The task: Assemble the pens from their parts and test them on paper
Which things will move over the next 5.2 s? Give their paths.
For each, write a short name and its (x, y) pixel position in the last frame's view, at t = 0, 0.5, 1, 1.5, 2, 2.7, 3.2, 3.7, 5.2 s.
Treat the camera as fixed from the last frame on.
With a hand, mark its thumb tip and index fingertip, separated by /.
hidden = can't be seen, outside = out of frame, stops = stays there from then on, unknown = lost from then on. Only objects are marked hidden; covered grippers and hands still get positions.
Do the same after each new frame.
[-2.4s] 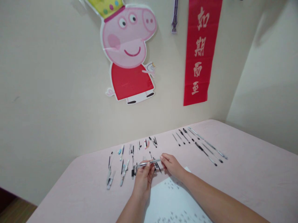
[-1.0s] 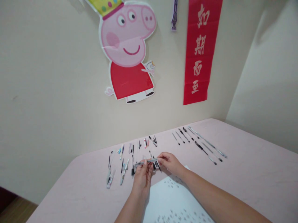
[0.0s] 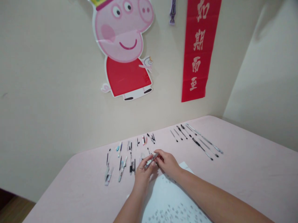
gray and white pen: (151, 160) (169, 150) (183, 162) (182, 175) (180, 176) (180, 176) (182, 174) (184, 175) (177, 158)
right hand: (158, 158)/(153, 153) (160, 149)/(158, 154) (169, 166)/(170, 168) (176, 183)/(175, 185) (177, 184)/(175, 186) (177, 183)/(176, 186) (176, 179)/(175, 182) (174, 171)/(169, 167) (176, 164)/(172, 162)

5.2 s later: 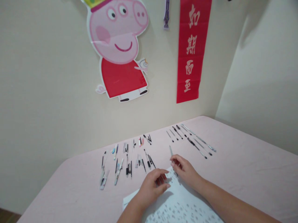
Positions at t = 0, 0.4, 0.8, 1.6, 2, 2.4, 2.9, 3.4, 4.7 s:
gray and white pen: (173, 157) (181, 154) (189, 152) (191, 149) (192, 148) stops
left hand: (169, 187)/(169, 175) (168, 183)/(169, 178) (167, 184)/(169, 179) (167, 183)/(169, 179) (166, 183)/(169, 179) (166, 183)/(170, 179) (166, 184)/(170, 181) (163, 184)/(166, 185) (146, 171)/(145, 179)
right hand: (172, 164)/(169, 162) (183, 156)/(179, 150) (190, 153)/(189, 152) (195, 153)/(191, 151) (198, 151)/(192, 148) (197, 151)/(192, 147) (188, 151)/(184, 147) (169, 159)/(165, 158) (150, 167)/(151, 168)

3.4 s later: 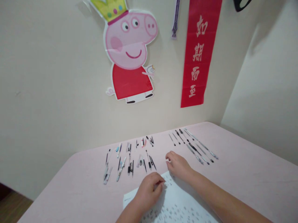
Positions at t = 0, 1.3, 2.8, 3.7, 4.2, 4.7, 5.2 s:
clear pen barrel with black grip: (149, 159) (148, 158) (138, 172) (135, 173) (136, 172) (131, 171) (125, 173)
black ink refill: (154, 164) (154, 164) (154, 164) (157, 161) (158, 163) (158, 157) (149, 165)
left hand: (162, 185)/(165, 186) (146, 171)/(145, 178) (145, 170)/(144, 171) (144, 173)/(143, 171) (145, 173)/(144, 173) (139, 169)/(137, 170) (130, 169)/(131, 169)
right hand: (169, 162)/(166, 160) (151, 168)/(152, 169) (159, 163)/(157, 163) (159, 165)/(160, 164) (160, 165)/(161, 164) (162, 161)/(161, 163) (157, 167)/(156, 168)

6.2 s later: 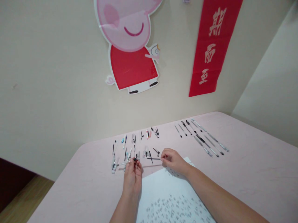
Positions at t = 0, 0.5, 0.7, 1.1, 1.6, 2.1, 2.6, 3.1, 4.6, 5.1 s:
clear pen barrel with black grip: (128, 162) (128, 162) (128, 161) (135, 162) (143, 162) (140, 161) (140, 161) (139, 161) (140, 162) (142, 162)
black ink refill: (156, 159) (156, 158) (157, 156) (156, 157) (151, 162) (145, 161) (144, 161) (144, 161) hidden hidden
small pen tip cone: (158, 155) (158, 155) (158, 155) hidden hidden hidden hidden (157, 159) (155, 162) (155, 162)
left hand: (133, 160)/(134, 159) (134, 159)/(134, 160) (135, 160)/(135, 159) (146, 160)/(143, 157) (150, 162)/(149, 159) (147, 162)/(145, 159) (146, 162)/(145, 158) (145, 161)/(145, 158) (151, 162)/(148, 159) (151, 163)/(149, 160)
right hand: (162, 159)/(162, 161) (163, 158)/(163, 160) (162, 155)/(163, 158) (160, 156)/(162, 158) (159, 155)/(158, 162) (162, 157)/(155, 155) (162, 157)/(159, 158) (158, 160)/(156, 161) (156, 163)/(155, 164) (156, 162)/(155, 164)

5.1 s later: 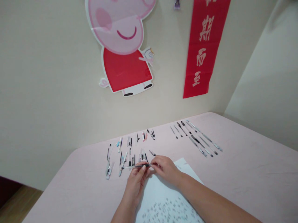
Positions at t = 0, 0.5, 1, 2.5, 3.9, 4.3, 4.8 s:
clear pen barrel with black grip: (137, 166) (137, 166) (138, 166) (138, 167) (141, 168) (142, 167) (174, 152)
small pen tip cone: (151, 165) (151, 165) (151, 164) (152, 164) (155, 167) (156, 167) (163, 158)
left hand: (146, 166)/(145, 163) (147, 166)/(146, 163) (147, 166)/(146, 163) (147, 167)/(147, 163) (150, 168)/(150, 165) (152, 169)/(151, 163) (156, 173)/(153, 166)
right hand: (152, 165)/(151, 167) (153, 168)/(152, 167) (152, 167)/(152, 168) (152, 168)/(152, 168) (151, 169)/(151, 168) (152, 168)/(152, 169) (164, 159)/(162, 159)

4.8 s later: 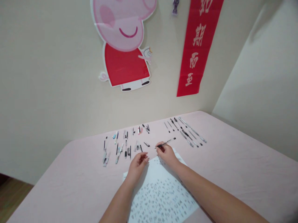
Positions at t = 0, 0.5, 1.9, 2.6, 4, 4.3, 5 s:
clear pen barrel with black grip: (166, 142) (168, 152) (168, 156) (168, 157) (163, 159) (154, 150) (151, 152)
small pen tip cone: (156, 147) (158, 158) (160, 162) (160, 162) (157, 147) (153, 137) (150, 138)
left hand: (149, 159)/(148, 154) (149, 161)/(152, 159) (149, 169)/(158, 169) (148, 170)/(158, 169) (146, 169)/(145, 172) (145, 170)/(144, 173) (143, 168)/(145, 166)
right hand: (157, 148)/(155, 148) (161, 160)/(158, 160) (162, 164)/(160, 165) (162, 164)/(160, 165) (155, 154)/(152, 154) (150, 147)/(146, 142) (152, 150)/(145, 143)

